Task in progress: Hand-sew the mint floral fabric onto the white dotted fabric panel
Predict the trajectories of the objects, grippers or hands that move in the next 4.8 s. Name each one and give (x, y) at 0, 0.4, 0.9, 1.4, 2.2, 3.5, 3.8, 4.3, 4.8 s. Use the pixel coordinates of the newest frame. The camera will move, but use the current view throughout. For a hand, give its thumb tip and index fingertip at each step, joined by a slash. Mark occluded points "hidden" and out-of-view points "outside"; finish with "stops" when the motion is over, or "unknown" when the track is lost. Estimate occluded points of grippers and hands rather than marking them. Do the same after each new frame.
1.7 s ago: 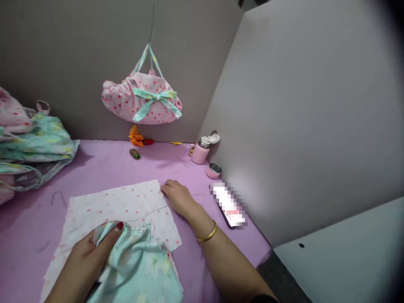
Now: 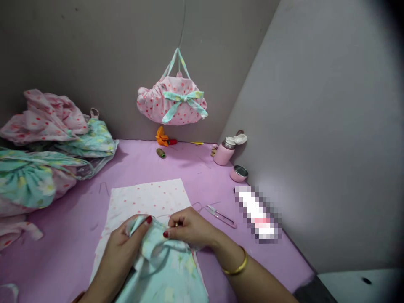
mint floral fabric piece: (164, 265) (165, 267) (162, 266) (162, 267) (162, 266) (165, 272) (158, 284) (157, 287) (157, 288)
left hand: (156, 221)/(153, 231) (159, 222)/(152, 235) (157, 220)/(151, 235) (157, 220)/(150, 236) (157, 220)/(152, 235) (159, 228)/(164, 231) (156, 233)/(163, 231) (153, 236)/(158, 237) (153, 236)/(158, 238)
right hand: (164, 236)/(171, 237) (172, 228)/(179, 231) (167, 222)/(164, 229) (166, 225)/(163, 229) (166, 223)/(165, 229) (167, 226)/(163, 232) (165, 227)/(163, 233) (163, 228)/(157, 232) (163, 228)/(154, 231)

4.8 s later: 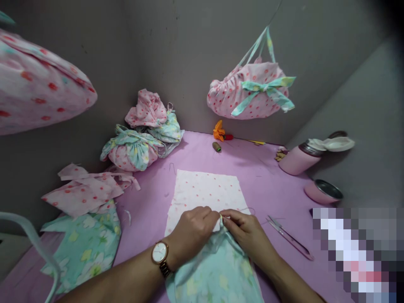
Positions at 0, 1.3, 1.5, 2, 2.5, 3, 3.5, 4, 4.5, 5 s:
mint floral fabric piece: (217, 268) (216, 269) (216, 269) (216, 263) (217, 259) (218, 258) (218, 258) (218, 258) (220, 260) (222, 261)
sewing needle with thread: (222, 217) (222, 217) (221, 217) (219, 215) (223, 214) (224, 213) (224, 213) (223, 213) (221, 215) (243, 211)
left hand: (213, 220)/(217, 225) (213, 225)/(219, 223) (213, 226)/(219, 222) (215, 216)/(217, 222) (219, 210)/(213, 218) (223, 211)/(217, 219) (224, 212)/(219, 219) (227, 213)/(221, 221) (227, 222)/(221, 224) (225, 215)/(219, 224)
right hand: (223, 218)/(213, 217) (223, 220)/(214, 218) (223, 221)/(214, 218) (225, 219)/(216, 218) (225, 218)/(220, 219) (226, 216)/(220, 217) (226, 217)/(220, 216) (225, 216)/(221, 217) (226, 218)/(221, 217) (268, 198)/(267, 201)

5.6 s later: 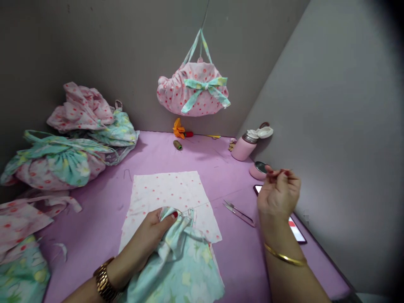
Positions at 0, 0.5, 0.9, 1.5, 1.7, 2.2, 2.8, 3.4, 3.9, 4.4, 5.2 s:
sewing needle with thread: (273, 173) (183, 212) (189, 205) (181, 211) (181, 211) (182, 211) (181, 213) (182, 211) (182, 212) (182, 212) (235, 178)
left hand: (181, 213)/(178, 225) (180, 212)/(174, 222) (179, 210)/(174, 219) (177, 210)/(177, 217) (177, 211)/(177, 217) (177, 211)/(173, 222) (178, 214)/(175, 224) (179, 211)/(174, 220) (182, 213)/(180, 221) (183, 216)/(180, 223) (180, 212)/(176, 226)
right hand: (283, 170)/(286, 173) (182, 217)/(183, 218) (191, 204)/(188, 210) (185, 213)/(180, 218) (186, 212)/(179, 216) (184, 215)/(178, 212) (184, 215)/(179, 218) (182, 213)/(181, 216) (181, 213)/(181, 216) (185, 213)/(181, 206) (238, 173)/(240, 177)

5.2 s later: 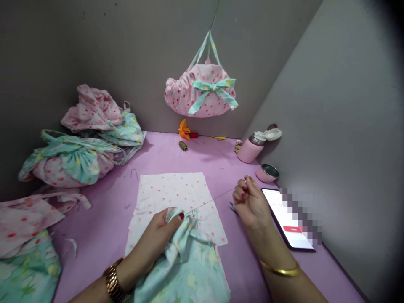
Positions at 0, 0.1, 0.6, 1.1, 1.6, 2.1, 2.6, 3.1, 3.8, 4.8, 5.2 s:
sewing needle with thread: (243, 181) (256, 178) (283, 179) (191, 211) (186, 215) (187, 213) (187, 213) (187, 214) (188, 215) (190, 216) (247, 181)
left hand: (186, 213)/(182, 227) (186, 213)/(182, 227) (186, 213)/(179, 227) (183, 210)/(179, 221) (183, 209)/(181, 221) (183, 213)/(183, 219) (182, 209)/(182, 219) (182, 214)/(181, 219) (183, 211)/(179, 222) (190, 217)/(185, 225) (187, 213)/(184, 228)
right hand: (245, 176)/(248, 180) (261, 173)/(263, 178) (280, 179)/(284, 181) (193, 210)/(194, 216) (189, 218)/(180, 218) (192, 216)/(181, 210) (193, 217)/(181, 213) (190, 219)/(184, 219) (189, 217)/(186, 219) (195, 213)/(191, 219) (248, 177)/(251, 180)

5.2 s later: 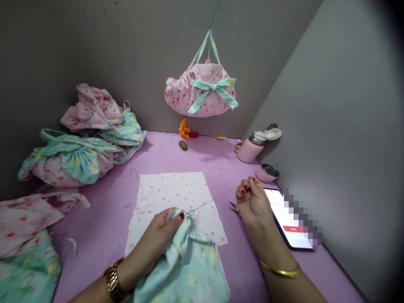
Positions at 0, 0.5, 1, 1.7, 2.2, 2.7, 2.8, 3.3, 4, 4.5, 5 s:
mint floral fabric piece: (184, 262) (184, 262) (181, 259) (183, 250) (181, 250) (239, 299) (208, 269) (189, 255) (194, 262) (187, 256) (186, 248)
sewing needle with thread: (247, 181) (254, 178) (266, 179) (194, 211) (213, 207) (299, 249) (247, 216) (179, 211) (219, 178) (180, 219) (182, 215)
left hand: (187, 212)/(184, 228) (187, 212)/(181, 229) (175, 204)/(173, 218) (169, 198)/(169, 207) (168, 197)/(168, 205) (181, 249)/(173, 259) (181, 232)/(177, 244) (179, 222)/(174, 230) (179, 222)/(174, 231) (178, 217)/(169, 224) (178, 217)/(175, 221)
right hand: (247, 177)/(251, 180) (257, 178)/(260, 179) (266, 177)/(270, 178) (196, 215)/(189, 207) (207, 210)/(216, 215) (300, 266)/(307, 274) (244, 226)/(258, 238) (182, 212)/(184, 214) (220, 179)/(221, 180) (183, 219)/(180, 225) (185, 216)/(182, 222)

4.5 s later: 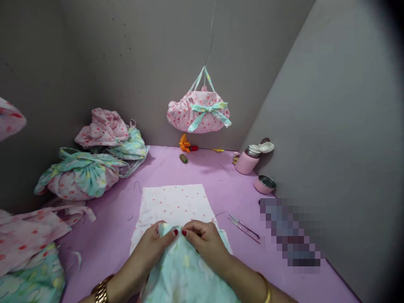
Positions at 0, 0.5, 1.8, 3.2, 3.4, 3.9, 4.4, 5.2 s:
sewing needle with thread: (182, 231) (184, 227) (181, 232) (181, 231) (182, 230) (187, 222) (245, 192) (181, 227)
left hand: (180, 229)/(170, 236) (179, 229)/(176, 233) (177, 234)/(179, 241) (179, 228)/(177, 237) (181, 229)/(175, 240) (179, 230)/(175, 241) (176, 229)/(177, 239) (172, 229)/(171, 239)
right hand: (184, 230)/(182, 237) (186, 228)/(183, 234) (187, 234)/(176, 234) (187, 233)/(182, 235) (185, 232)/(182, 232) (193, 216)/(192, 221) (249, 186)/(253, 191) (186, 226)/(185, 234)

